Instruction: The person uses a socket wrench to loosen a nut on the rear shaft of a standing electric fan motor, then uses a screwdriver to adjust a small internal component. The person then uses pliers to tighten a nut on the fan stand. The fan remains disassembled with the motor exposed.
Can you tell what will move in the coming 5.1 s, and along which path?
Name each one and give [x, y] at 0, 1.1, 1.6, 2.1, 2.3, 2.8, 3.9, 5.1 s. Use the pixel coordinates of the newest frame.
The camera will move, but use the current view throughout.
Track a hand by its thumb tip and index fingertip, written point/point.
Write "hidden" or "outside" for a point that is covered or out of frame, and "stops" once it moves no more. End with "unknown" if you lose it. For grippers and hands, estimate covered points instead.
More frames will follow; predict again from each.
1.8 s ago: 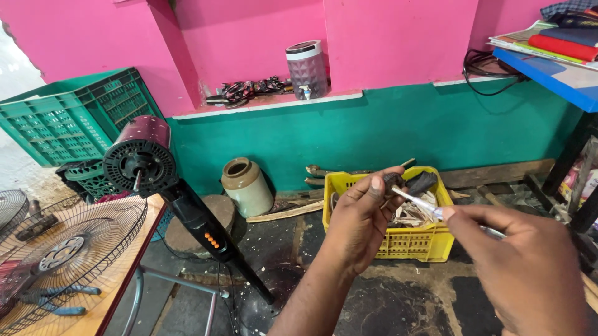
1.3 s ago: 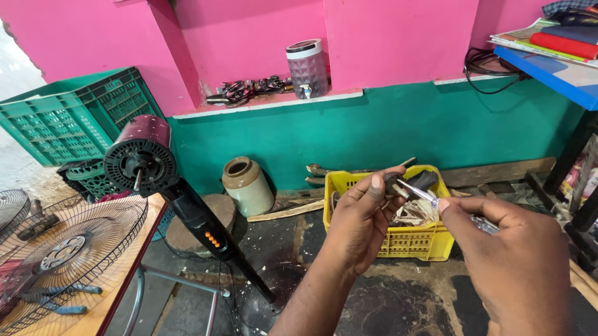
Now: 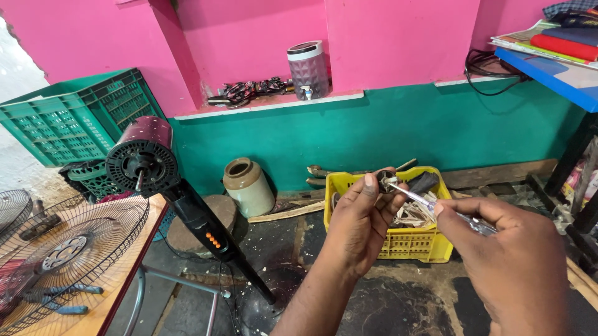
clear-handled tester screwdriver: [433, 204] [433, 210] [468, 170] [440, 168] [440, 168] [499, 166] [428, 174] [434, 169]
black knob with threaded bolt: [386, 180] [384, 182] [385, 185] [396, 194] [396, 196] [389, 194] [396, 193] [396, 198]
left hand: [367, 175]/[392, 174] [366, 175]/[389, 177] [365, 175]/[384, 189] [382, 182]/[395, 192] [383, 183]/[395, 197] [373, 177]/[390, 199] [386, 190]/[394, 190] [395, 207]/[395, 187]
right hand: [443, 212]/[448, 211] [442, 214]/[448, 214] [437, 203]/[432, 183] [405, 201]/[407, 194] [407, 205]/[408, 198] [474, 188]/[466, 194] [407, 199]/[401, 198] [418, 207]/[415, 198]

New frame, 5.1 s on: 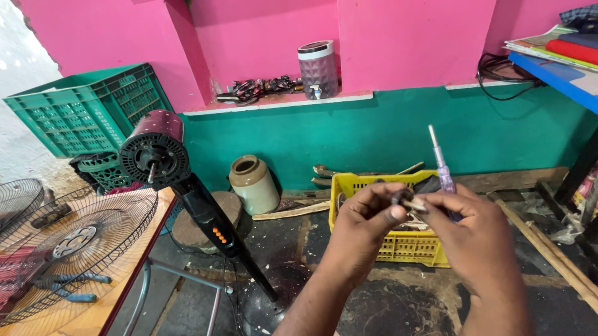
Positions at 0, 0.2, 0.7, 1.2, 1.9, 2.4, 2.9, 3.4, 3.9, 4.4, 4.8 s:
clear-handled tester screwdriver: [443, 172] [473, 176] [413, 209] [400, 211] [384, 213] [372, 219] [372, 210] [359, 216] [365, 215] [354, 217] [357, 221]
black knob with threaded bolt: [404, 200] [389, 193] [362, 179] [366, 183] [360, 181] [354, 185] [344, 180] [335, 176] [332, 175] [337, 181] [348, 188]
left hand: [403, 208]/[403, 189] [381, 193]/[389, 182] [340, 173]/[367, 163] [350, 175]/[372, 169] [340, 171]/[368, 169] [337, 175]/[363, 172] [328, 170]/[351, 165] [309, 169]/[345, 165] [310, 167]/[339, 162] [315, 171]/[346, 171] [331, 177]/[356, 175]
right hand: [426, 209]/[422, 200] [458, 187]/[446, 203] [428, 220]/[417, 208] [410, 218]/[408, 202] [399, 216]/[392, 216] [383, 223]/[383, 228] [381, 213]/[385, 203] [387, 215]/[365, 221] [396, 213]/[376, 216] [376, 217]/[370, 214] [377, 222]/[370, 224]

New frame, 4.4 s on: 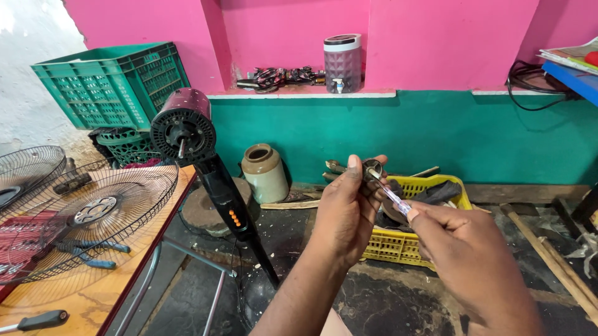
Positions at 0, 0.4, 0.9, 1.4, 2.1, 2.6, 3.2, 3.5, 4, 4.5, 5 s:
clear-handled tester screwdriver: [402, 206] [400, 212] [412, 216] [445, 186] [358, 210] [305, 219] [92, 304] [59, 301] stops
black knob with threaded bolt: [372, 171] [381, 179] [388, 188] [351, 184] [318, 199] [97, 234] outside [4, 281] [113, 275] [301, 235] [298, 235]
left hand: [350, 159]/[381, 161] [365, 166]/[389, 167] [379, 172]/[395, 168] [334, 174]/[363, 174] [311, 190]/[331, 195] [111, 235]/[103, 221] [8, 274]/outside [20, 276]/[2, 265] [108, 287]/[99, 273] [236, 206]/[192, 200] [239, 181]/[210, 172]
right hand: [411, 211]/[402, 208] [409, 217]/[399, 219] [418, 223]/[418, 211] [448, 193]/[452, 177] [363, 213]/[362, 205] [293, 232]/[301, 219] [80, 305]/[93, 292] [55, 304]/[64, 271] [119, 279]/[120, 272] [294, 226]/[299, 224] [293, 238]/[300, 235]

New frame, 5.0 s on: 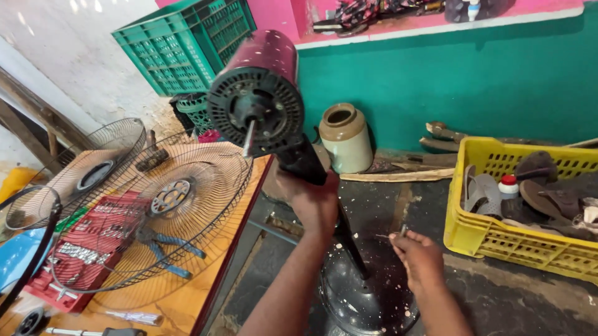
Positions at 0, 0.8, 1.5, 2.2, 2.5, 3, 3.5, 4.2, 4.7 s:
black knob with threaded bolt: [402, 235] [395, 236] [386, 236] [378, 232] [374, 230] [378, 230] [385, 226] [330, 167] [316, 158]
black pedestal fan stand with motor: [304, 163] [308, 169] [314, 170] [310, 169] [310, 170] [312, 166] stops
left hand: [331, 173]/[293, 161] [323, 195]/[317, 155] [314, 195]/[322, 147] [312, 195]/[317, 151] [315, 193]/[321, 157] [332, 181]/[310, 151] [335, 181]/[300, 151] [323, 187]/[305, 164] [316, 183]/[312, 158]
right hand: [395, 240]/[403, 235] [387, 239]/[392, 232] [379, 244]/[380, 231] [370, 241]/[373, 224] [369, 239]/[372, 224] [371, 234]/[373, 223] [378, 231]/[380, 216] [320, 176]/[328, 152] [311, 169]/[322, 149]

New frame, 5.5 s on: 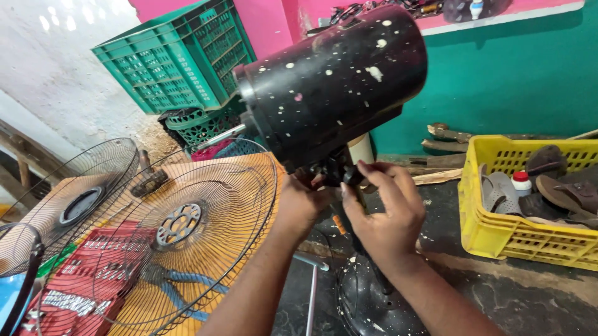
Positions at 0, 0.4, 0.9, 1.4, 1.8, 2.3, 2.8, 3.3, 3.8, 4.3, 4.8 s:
black knob with threaded bolt: [354, 175] [348, 175] [351, 173] [341, 175] stops
left hand: [337, 195]/[332, 181] [341, 193]/[321, 158] [348, 198]/[331, 164] [340, 191]/[322, 158] [348, 195]/[324, 162] [350, 192]/[325, 159] [342, 189]/[318, 154] [351, 192]/[318, 150] [344, 192]/[320, 152] [344, 191]/[320, 155] [351, 191]/[323, 155]
right hand: [347, 185]/[362, 161] [336, 182]/[361, 175] [355, 157]/[361, 170] [331, 187]/[347, 159] [338, 183]/[353, 164] [338, 170]/[353, 166] [336, 179]/[354, 173] [356, 159]/[368, 165] [341, 180]/[354, 170] [337, 177]/[348, 162] [345, 170]/[361, 169]

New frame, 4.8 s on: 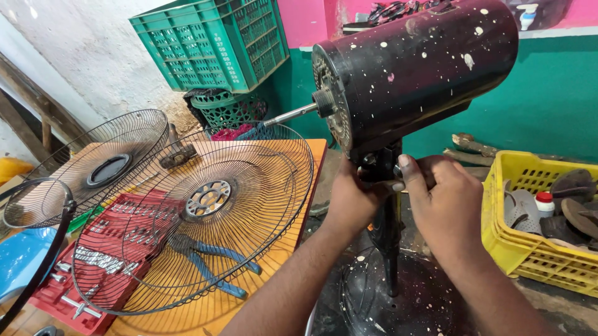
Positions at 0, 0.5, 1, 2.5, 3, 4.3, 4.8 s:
black knob with threaded bolt: [400, 169] [408, 168] [405, 167] [406, 168] [405, 163] [410, 162] [399, 167]
left hand: [400, 186]/[372, 148] [395, 188]/[370, 147] [392, 185]/[370, 145] [396, 188]/[371, 144] [391, 183]/[370, 142] [396, 189]/[372, 145] [402, 190]/[350, 171]
right hand: [403, 162]/[418, 164] [403, 163]/[414, 165] [395, 172]/[417, 162] [409, 158]/[420, 166] [396, 168]/[417, 154] [418, 148]/[421, 164] [361, 231]/[367, 226]

